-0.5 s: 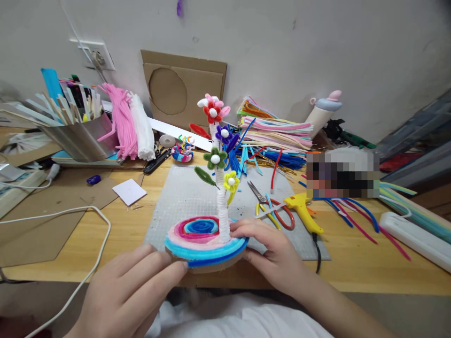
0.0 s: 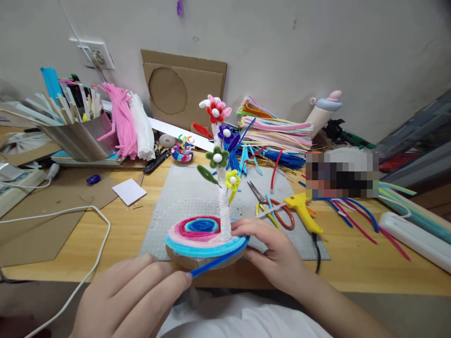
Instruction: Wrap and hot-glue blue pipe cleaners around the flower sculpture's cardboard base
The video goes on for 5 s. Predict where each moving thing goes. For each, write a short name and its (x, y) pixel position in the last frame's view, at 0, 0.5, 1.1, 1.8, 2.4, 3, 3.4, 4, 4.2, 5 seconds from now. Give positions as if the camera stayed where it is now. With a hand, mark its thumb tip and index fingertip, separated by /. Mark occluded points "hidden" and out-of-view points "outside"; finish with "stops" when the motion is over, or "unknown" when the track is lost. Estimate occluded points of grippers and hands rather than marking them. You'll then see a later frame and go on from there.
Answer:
pipe-cleaner flower sculpture on round base: (225, 217) (225, 217) (224, 218) (219, 207) (218, 204) (223, 202) (226, 202) (230, 202) (230, 200) (229, 198)
dark blue pipe cleaner: (217, 262) (217, 259) (218, 260) (212, 240) (211, 230) (214, 229) (216, 231) (215, 233) (215, 232) (222, 228)
left hand: (168, 286)/(184, 278) (171, 272)/(184, 268) (165, 265)/(185, 264) (169, 248)/(183, 243) (171, 244)/(183, 239) (178, 245)/(192, 237) (184, 249)/(200, 239) (191, 249)/(210, 240) (192, 249)/(210, 240) (197, 245)/(211, 234)
right hand: (242, 245)/(231, 238) (241, 246)/(231, 238) (240, 246)/(231, 238) (238, 247)/(243, 207) (248, 261)/(240, 220) (236, 277)/(229, 227) (235, 273)/(226, 227) (233, 285)/(219, 236) (232, 276)/(218, 237) (240, 239)/(227, 249)

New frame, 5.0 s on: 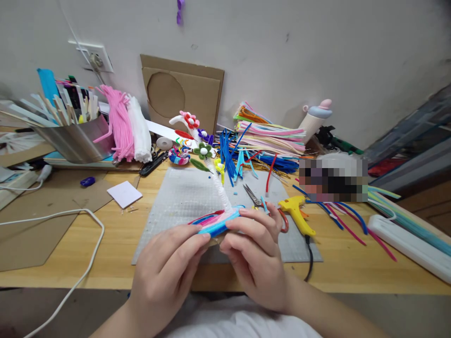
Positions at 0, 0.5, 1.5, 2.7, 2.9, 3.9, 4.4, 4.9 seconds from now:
pipe-cleaner flower sculpture on round base: (225, 201) (223, 200) (220, 208) (222, 212) (223, 214) (224, 213) stops
dark blue pipe cleaner: (218, 231) (221, 223) (217, 242) (220, 250) (222, 254) (219, 253) (211, 255) (211, 255)
left hand: (193, 248)/(207, 237) (191, 245)/(204, 234) (178, 260)/(195, 254) (182, 265)/(199, 263) (184, 267)/(200, 266) (185, 265)/(202, 261) (186, 266)/(202, 260) (188, 267)/(204, 260)
right hand: (236, 241)/(223, 252) (246, 276)/(240, 298) (253, 255)/(254, 265) (270, 236)/(264, 231) (261, 239)/(249, 222) (251, 269)/(233, 246) (238, 279)/(218, 257) (241, 289)/(216, 261)

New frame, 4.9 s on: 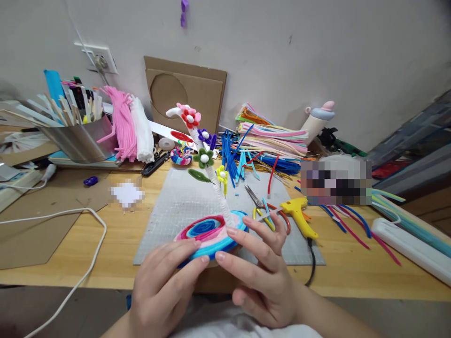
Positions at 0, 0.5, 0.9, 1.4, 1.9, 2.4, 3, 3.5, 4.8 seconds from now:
pipe-cleaner flower sculpture on round base: (226, 211) (226, 211) (223, 209) (221, 206) (220, 205) (224, 212) (225, 204) (227, 201) (241, 187)
dark blue pipe cleaner: (212, 256) (216, 255) (223, 246) (221, 237) (220, 234) (224, 217) hidden hidden (194, 248)
yellow hot glue gun: (296, 209) (296, 209) (296, 209) (296, 208) (317, 193) (236, 178) (217, 165) (206, 177) (198, 206)
left hand: (189, 268)/(205, 262) (189, 266)/(205, 260) (186, 263)/(202, 257) (183, 258)/(199, 250) (183, 256)/(198, 247) (195, 234)/(209, 223) (212, 218)/(222, 214) (213, 224)/(222, 217) (178, 285)/(188, 311)
right hand: (242, 292)/(217, 262) (237, 282)/(224, 272) (289, 243)/(298, 265) (290, 218)/(300, 216) (309, 205)/(317, 203) (239, 208)/(253, 182) (224, 187)/(227, 169) (219, 204)/(222, 183) (213, 239)/(216, 208)

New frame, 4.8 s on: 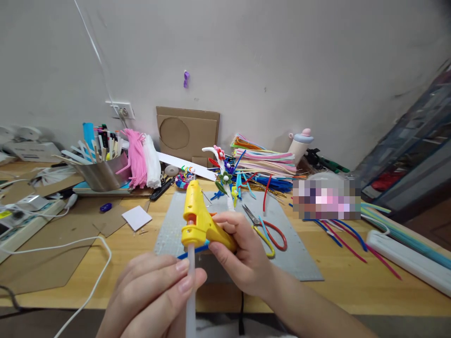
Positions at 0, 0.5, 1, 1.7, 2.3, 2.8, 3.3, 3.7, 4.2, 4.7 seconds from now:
pipe-cleaner flower sculpture on round base: (230, 206) (231, 208) (231, 207) (231, 209) (232, 209) (231, 209) (230, 197) (227, 227) (231, 228) (238, 215)
dark blue pipe cleaner: (197, 250) (196, 250) (195, 251) (195, 251) (195, 251) (202, 245) (207, 240) (207, 248) (228, 247) (229, 241)
yellow hot glue gun: (199, 221) (197, 222) (197, 220) (197, 220) (198, 221) (199, 220) (212, 204) (235, 192) (244, 201) (291, 193)
right hand: (211, 247)/(212, 222) (209, 252)/(209, 225) (209, 251)/(209, 224) (210, 250)/(209, 223) (210, 252)/(209, 225) (211, 251)/(211, 224) (224, 228)/(223, 210) (247, 214)/(247, 202) (257, 224)/(255, 209) (288, 220)/(273, 220)

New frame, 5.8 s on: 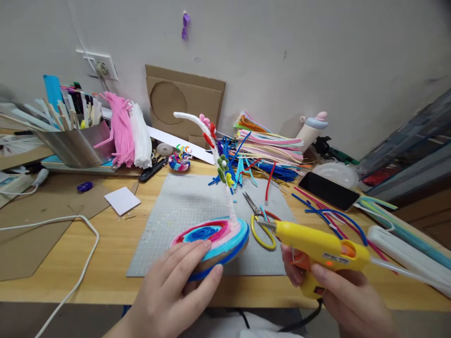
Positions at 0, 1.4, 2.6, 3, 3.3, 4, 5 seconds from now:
dark blue pipe cleaner: (222, 263) (209, 267) (212, 268) stops
yellow hot glue gun: (321, 252) (290, 264) (303, 267) (310, 277) (306, 279) (313, 277) (320, 275)
left hand: (200, 272)/(219, 269) (220, 266)/(217, 249) (221, 265)/(217, 249) (220, 266)/(217, 251) (220, 268)/(216, 252) stops
right hand: (307, 260)/(291, 254) (272, 271)/(279, 286) (285, 271)/(283, 274) (287, 282)/(287, 286) (281, 284)/(286, 293) (288, 280)/(293, 292) (295, 277)/(306, 292)

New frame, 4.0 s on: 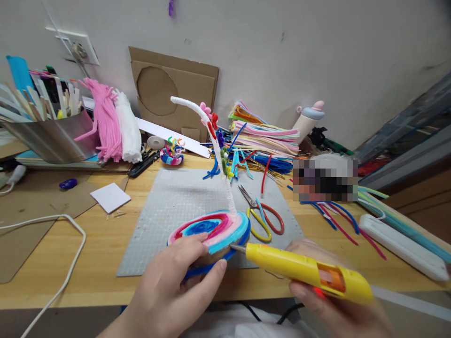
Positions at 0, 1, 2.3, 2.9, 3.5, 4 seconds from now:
yellow hot glue gun: (310, 271) (317, 268) (320, 273) (322, 269) (321, 271) (317, 263)
left hand: (213, 266)/(207, 249) (212, 267)/(206, 251) (210, 270)/(209, 256) (212, 268)/(209, 258) (212, 270)/(209, 255) (209, 272)/(208, 254)
right hand: (285, 276)/(290, 286) (292, 271)/(303, 285) (291, 274)/(314, 289) (295, 270)/(317, 286) (295, 272)/(311, 284) (294, 268)/(294, 272)

